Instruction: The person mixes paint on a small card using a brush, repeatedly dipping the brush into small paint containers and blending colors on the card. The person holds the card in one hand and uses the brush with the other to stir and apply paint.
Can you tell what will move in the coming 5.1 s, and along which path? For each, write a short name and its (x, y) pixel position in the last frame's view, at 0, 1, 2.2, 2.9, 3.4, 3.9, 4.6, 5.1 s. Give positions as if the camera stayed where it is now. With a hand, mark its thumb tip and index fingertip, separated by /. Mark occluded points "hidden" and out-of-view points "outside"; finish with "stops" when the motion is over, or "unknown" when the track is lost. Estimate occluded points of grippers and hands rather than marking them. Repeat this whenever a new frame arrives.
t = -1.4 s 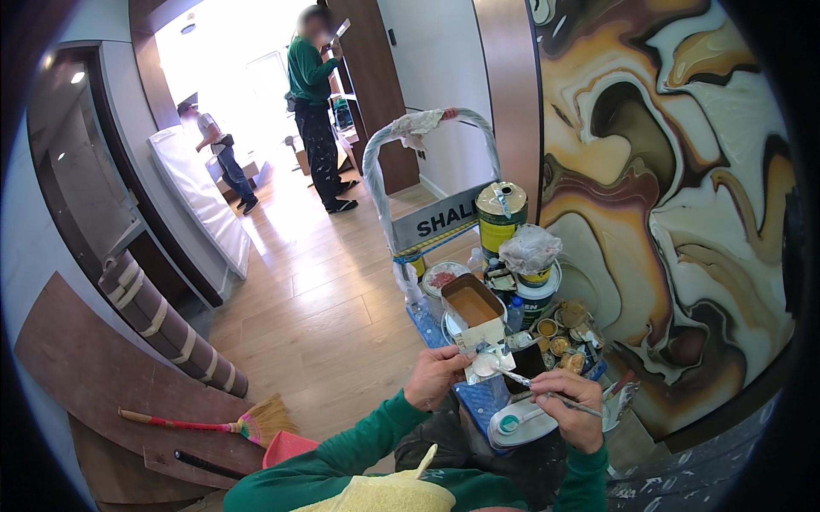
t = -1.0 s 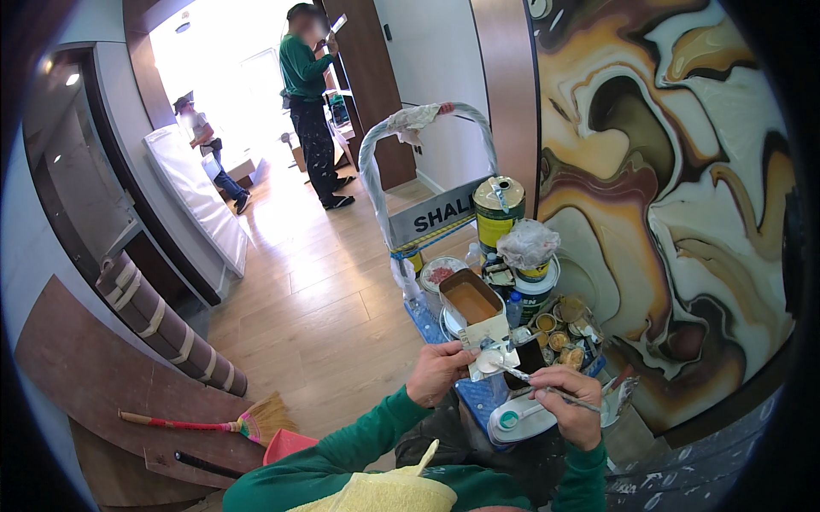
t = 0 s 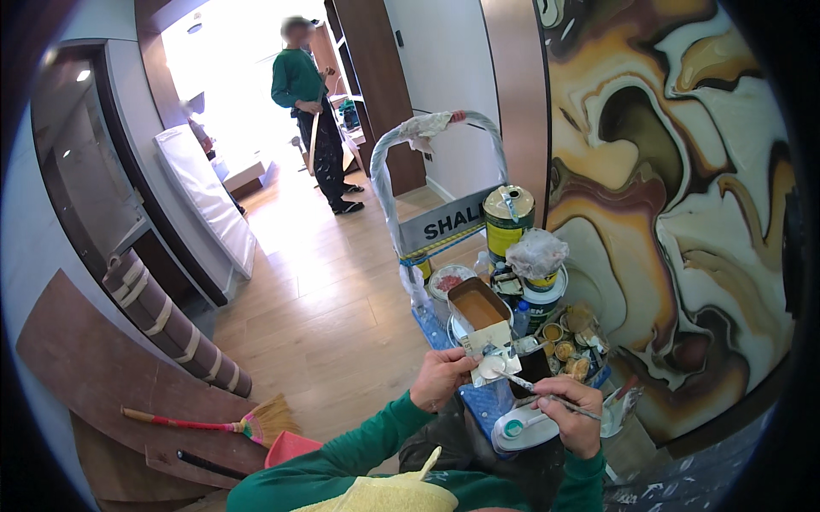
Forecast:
right hand: (545, 403)/(540, 390) (560, 393)/(553, 383) (553, 402)/(549, 391) stops

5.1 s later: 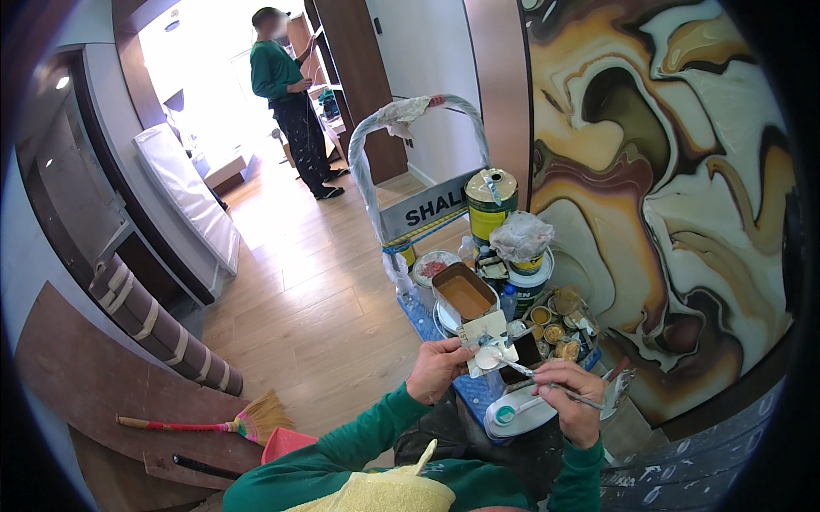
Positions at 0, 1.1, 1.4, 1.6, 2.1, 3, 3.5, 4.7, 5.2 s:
small card palette with a cap of white paint: (487, 344) (488, 343) (487, 342) (485, 342) (488, 341) (491, 335) (492, 344) (504, 350) (505, 352)
left hand: (475, 345)/(481, 345) (474, 345)/(481, 343) (471, 345)/(479, 345) (472, 344)/(479, 344) (476, 343)/(480, 344) (478, 337)/(483, 337) (480, 349)/(482, 347) (491, 354)/(482, 362) (491, 355)/(488, 361)
right hand: (545, 392)/(541, 380) (546, 387)/(541, 377) (550, 389)/(546, 379) (542, 389)/(538, 378) (546, 381)/(541, 372) (554, 391)/(551, 377) (534, 378)/(532, 369) (535, 379)/(535, 372) (542, 377)/(538, 372)

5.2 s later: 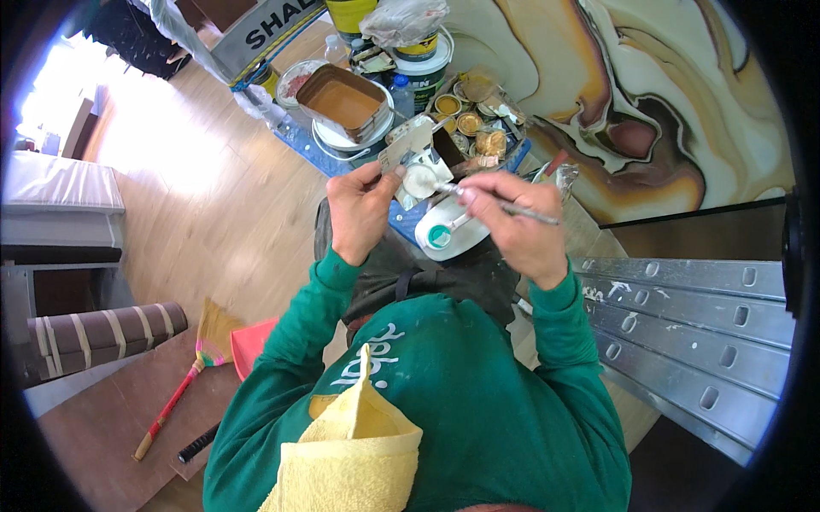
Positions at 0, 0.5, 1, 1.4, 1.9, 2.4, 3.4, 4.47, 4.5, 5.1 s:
small card palette with a cap of white paint: (415, 163) (403, 164) (403, 151) (383, 135) (330, 108) (333, 108) (335, 107) (340, 109) (340, 109) (332, 109)
thin paint-stained brush: (493, 202) (495, 223) (497, 219) (540, 188) hidden hidden hidden hidden hidden hidden
left hand: (397, 171)/(396, 179) (388, 170)/(389, 178) (388, 160)/(392, 161) (366, 144)/(370, 145) (309, 115)/(314, 105) (315, 112)/(319, 104) (316, 111)/(321, 110) stops
right hand: (479, 194)/(472, 187) (488, 222)/(478, 206) (493, 216)/(483, 199) (531, 173)/(525, 165) (480, 120)/(481, 127) (464, 125)/(472, 128) (458, 128)/(463, 131) (456, 128)/(461, 133) (455, 126)/(459, 130) (454, 124)/(456, 120)

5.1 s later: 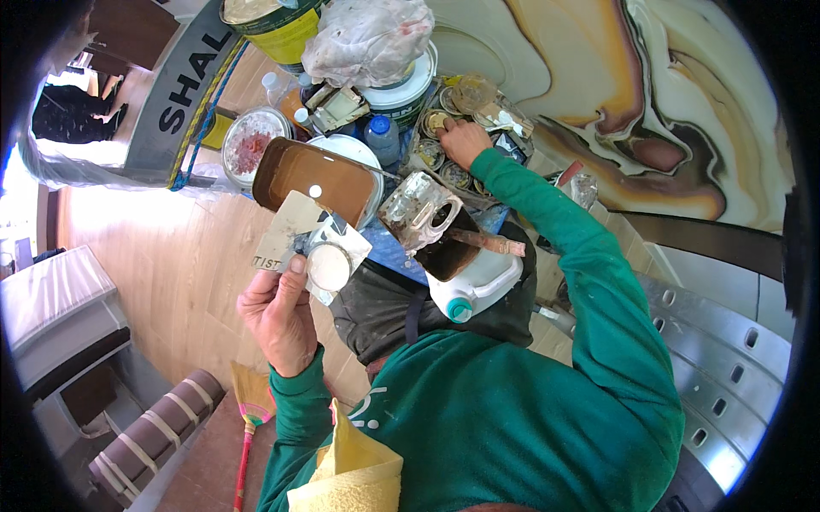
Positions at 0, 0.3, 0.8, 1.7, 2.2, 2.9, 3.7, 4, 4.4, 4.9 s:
small card palette with a cap of white paint: (311, 247) (315, 248) (335, 256) (466, 270) (437, 143) (433, 126) (406, 135) (411, 136) (417, 134) (424, 131)
small orange paint container with plastic wrap: (498, 178) (498, 178) (498, 178) (498, 178) (498, 178) (498, 178) (506, 171) (479, 163) (489, 190) (489, 190)
left hand: (295, 262)/(297, 252) (297, 265)/(301, 260) (318, 275)/(322, 263) (451, 286)/(452, 277) (419, 167)/(415, 145) (413, 135)/(416, 128) (386, 145)/(387, 137) (395, 143)/(395, 136) (396, 142)/(399, 134) (408, 139)/(410, 135)
right hand: (447, 141)/(448, 134) (448, 143)/(450, 138) (447, 142)/(446, 134) (607, 247)/(601, 236) (523, 204)/(521, 193) (523, 169)/(524, 161) (501, 149)/(508, 145) (469, 138)/(476, 134) (489, 129)/(495, 125) (498, 123)/(489, 126)

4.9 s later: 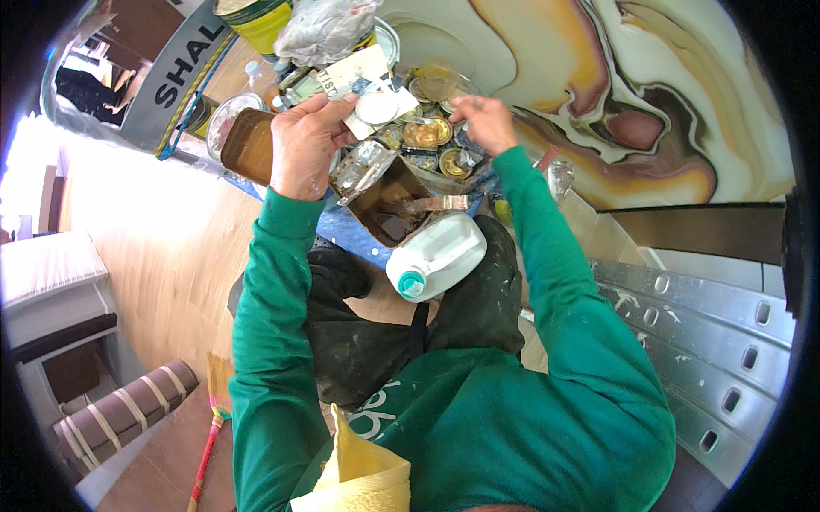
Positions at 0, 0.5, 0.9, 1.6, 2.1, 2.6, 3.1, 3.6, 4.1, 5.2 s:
small card palette with a cap of white paint: (366, 92) (392, 89) (398, 92) (409, 98) (418, 100) (421, 101) (421, 101) (431, 108) (414, 89) (378, 106)
thin paint-stained brush: (471, 108) (560, 104) (523, 112) (508, 122) (521, 125) (532, 123) (528, 116) (495, 120) (524, 110) (526, 163)
left hand: (349, 98)/(354, 97) (376, 94)/(380, 97) (382, 96)/(388, 96) (395, 103)/(398, 103) (404, 101)/(407, 109) (409, 103)/(411, 104) (409, 104)/(412, 104) (419, 111)/(422, 105) (398, 97)/(403, 93) (360, 110)/(363, 109)
right hand: (459, 102)/(454, 108) (595, 73)/(551, 93) (526, 108)/(507, 99) (492, 121)/(479, 112) (502, 121)/(493, 112) (511, 123)/(498, 115) (510, 113)/(500, 111) (529, 111)/(507, 113) (560, 122)/(542, 116) (523, 163)/(518, 157)

